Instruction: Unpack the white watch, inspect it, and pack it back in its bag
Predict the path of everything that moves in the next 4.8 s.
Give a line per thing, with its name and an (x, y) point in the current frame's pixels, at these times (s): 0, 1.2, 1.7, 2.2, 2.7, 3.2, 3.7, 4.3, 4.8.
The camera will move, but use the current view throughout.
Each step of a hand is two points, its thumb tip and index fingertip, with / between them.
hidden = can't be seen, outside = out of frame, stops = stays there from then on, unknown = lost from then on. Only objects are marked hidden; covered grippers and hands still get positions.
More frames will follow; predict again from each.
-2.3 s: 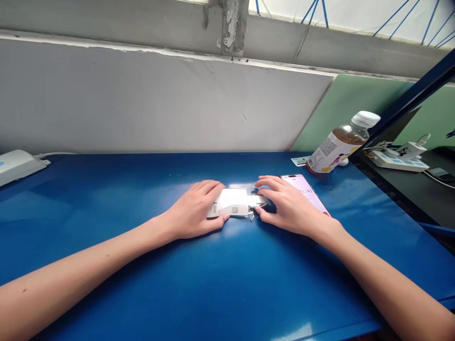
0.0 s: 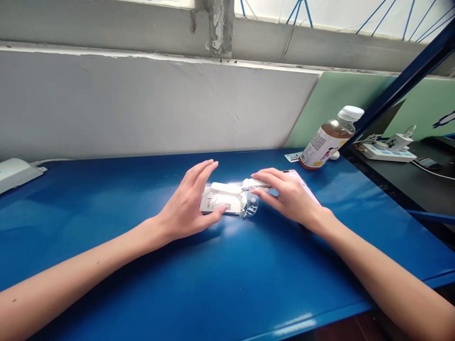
white wristwatch: (256, 185) (214, 170) (210, 174) (215, 170) (222, 162) (227, 168) (235, 163) (216, 165) (217, 174)
left hand: (223, 206)/(222, 165) (231, 196)/(244, 212) (231, 196)/(242, 213) (228, 192)/(247, 214) (232, 189)/(241, 203) (234, 193)/(244, 198) (236, 208)/(252, 220) (229, 187)/(235, 179) (234, 194)/(234, 206)
right hand: (254, 192)/(249, 180) (206, 155)/(190, 166) (200, 159)/(186, 173) (217, 141)/(195, 166) (228, 142)/(203, 148) (213, 147)/(205, 159) (225, 135)/(211, 143) (208, 148)/(206, 157) (212, 151)/(196, 150)

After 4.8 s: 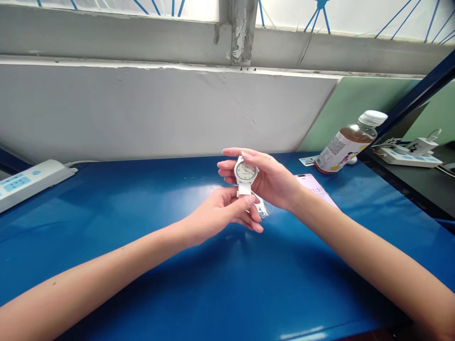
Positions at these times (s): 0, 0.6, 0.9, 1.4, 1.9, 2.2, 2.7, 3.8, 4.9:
white wristwatch: (245, 175) (247, 178) (246, 173) (258, 200) (267, 194) (268, 197) (273, 194) (259, 202) hidden
clear plastic bag with white card: (256, 205) (256, 205) (256, 205) (256, 205) (247, 202) (247, 202) (248, 202) (244, 204) (248, 205)
left hand: (263, 196)/(260, 207) (261, 196)/(265, 207) (252, 184)/(255, 195) (245, 202)/(254, 197) (248, 215)/(250, 188) (246, 216)/(246, 198) (243, 213)/(247, 194) (244, 215)/(247, 195) (245, 220)/(247, 194)
right hand: (242, 153)/(226, 153) (244, 148)/(222, 163) (242, 149)/(228, 157) (267, 207)/(260, 189) (277, 200)/(269, 194) (276, 202)/(267, 197) (281, 198)/(275, 194) (271, 215)/(256, 207) (265, 227)/(256, 205)

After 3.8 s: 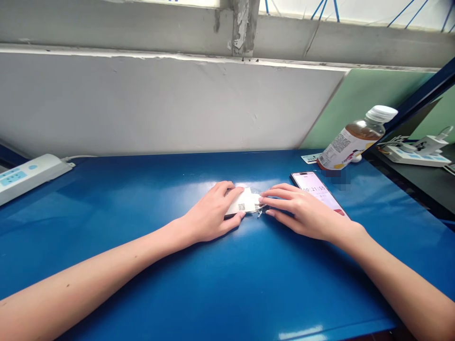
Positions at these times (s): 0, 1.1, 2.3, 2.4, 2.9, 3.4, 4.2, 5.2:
right hand: (271, 213)/(256, 205) (264, 226)/(256, 203) (264, 216)/(251, 202) (263, 216)/(251, 201) (264, 215)/(251, 203) (263, 218)/(246, 201) (258, 212)/(243, 204) (260, 213)/(249, 198)

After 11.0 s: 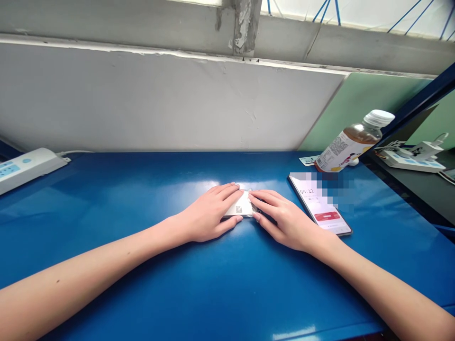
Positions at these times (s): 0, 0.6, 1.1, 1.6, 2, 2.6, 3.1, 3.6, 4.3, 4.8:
white wristwatch: hidden hidden hidden hidden (263, 201) (255, 209) (251, 208) stops
clear plastic bag with white card: (242, 204) (241, 205) (242, 203) (246, 209) (256, 204) (256, 215) (253, 215) stops
left hand: (241, 219)/(246, 194) (241, 217)/(247, 195) (241, 216)/(248, 194) (241, 221)/(253, 199) (238, 217)/(249, 192) (239, 231)/(247, 185) (240, 239)/(249, 191) (238, 237)/(251, 194) (242, 237)/(250, 195) (243, 237)/(250, 195)
right hand: (256, 216)/(243, 201) (252, 216)/(240, 203) (251, 213)/(241, 204) (263, 207)/(249, 198) (275, 190)/(274, 192) (265, 196)/(257, 185) (262, 198)/(255, 192) (259, 208)/(250, 195) (258, 210)/(248, 194) (257, 213)/(247, 194)

